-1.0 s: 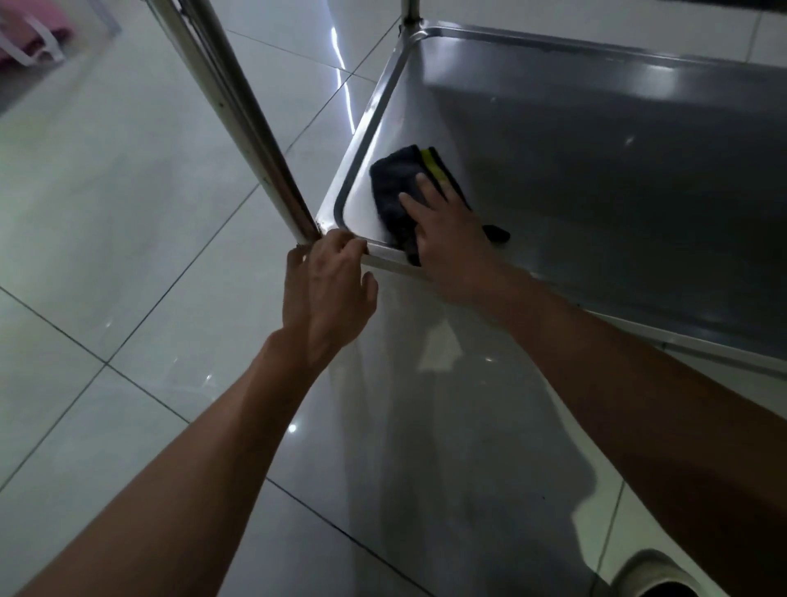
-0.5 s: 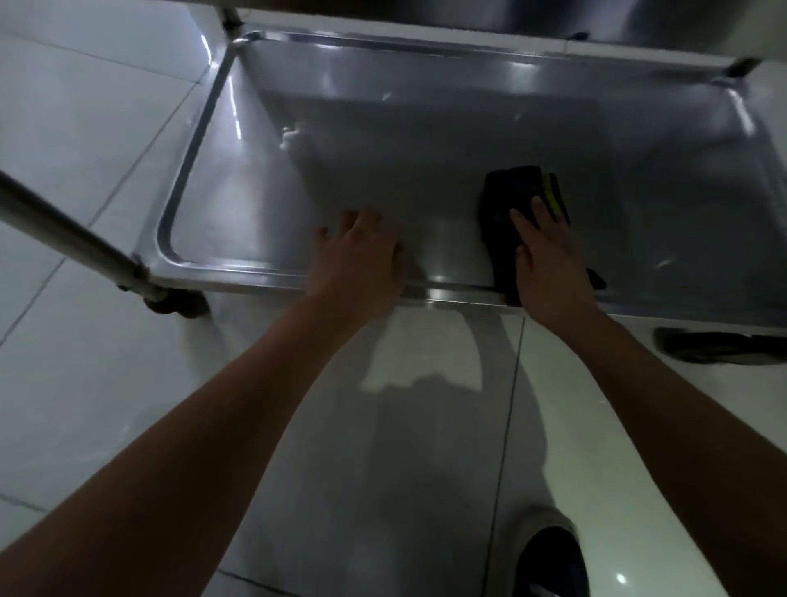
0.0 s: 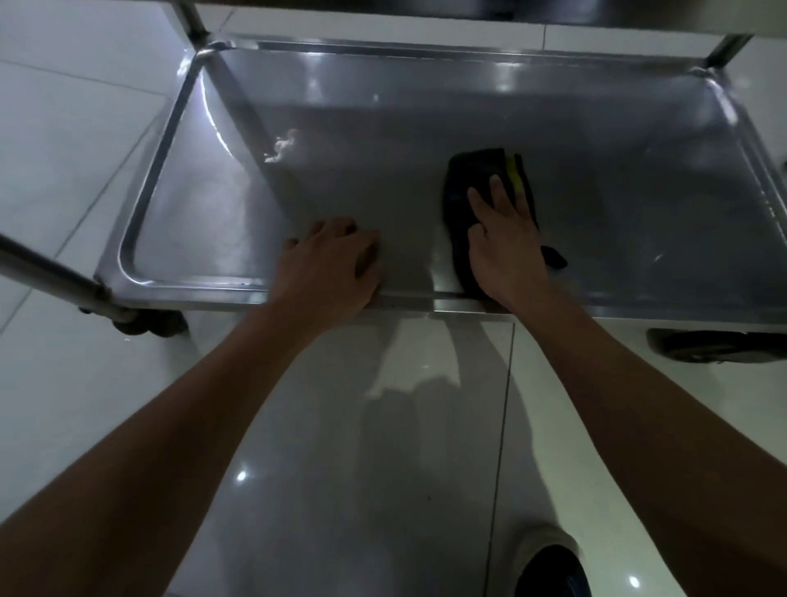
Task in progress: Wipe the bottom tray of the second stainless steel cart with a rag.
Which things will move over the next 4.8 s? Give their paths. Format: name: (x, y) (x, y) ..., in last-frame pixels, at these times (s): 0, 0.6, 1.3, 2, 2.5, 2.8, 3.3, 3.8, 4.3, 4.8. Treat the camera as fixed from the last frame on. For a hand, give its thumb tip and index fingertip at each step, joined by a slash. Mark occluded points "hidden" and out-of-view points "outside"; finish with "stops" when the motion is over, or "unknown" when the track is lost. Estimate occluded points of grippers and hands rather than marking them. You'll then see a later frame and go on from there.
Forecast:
dark rag with yellow stripe: (489, 214) (242, 173) (386, 159) (490, 159) (242, 134) (179, 145) (200, 237) (306, 266) (527, 250) (454, 246)
left hand: (376, 260)/(375, 237) (206, 265)/(203, 243) (317, 226)/(315, 212) (342, 214)/(341, 196) (218, 241)/(217, 216) (217, 246)/(213, 217) (213, 332)/(207, 314) (244, 337)/(246, 303) (352, 339)/(357, 284) (337, 292)/(333, 255)
right hand: (479, 220)/(476, 185) (240, 195)/(221, 157) (391, 176)/(373, 141) (481, 169)/(476, 132) (235, 159)/(214, 126) (189, 167)/(150, 145) (228, 266)/(178, 247) (316, 303)/(303, 274) (502, 276)/(516, 234) (462, 265)/(457, 228)

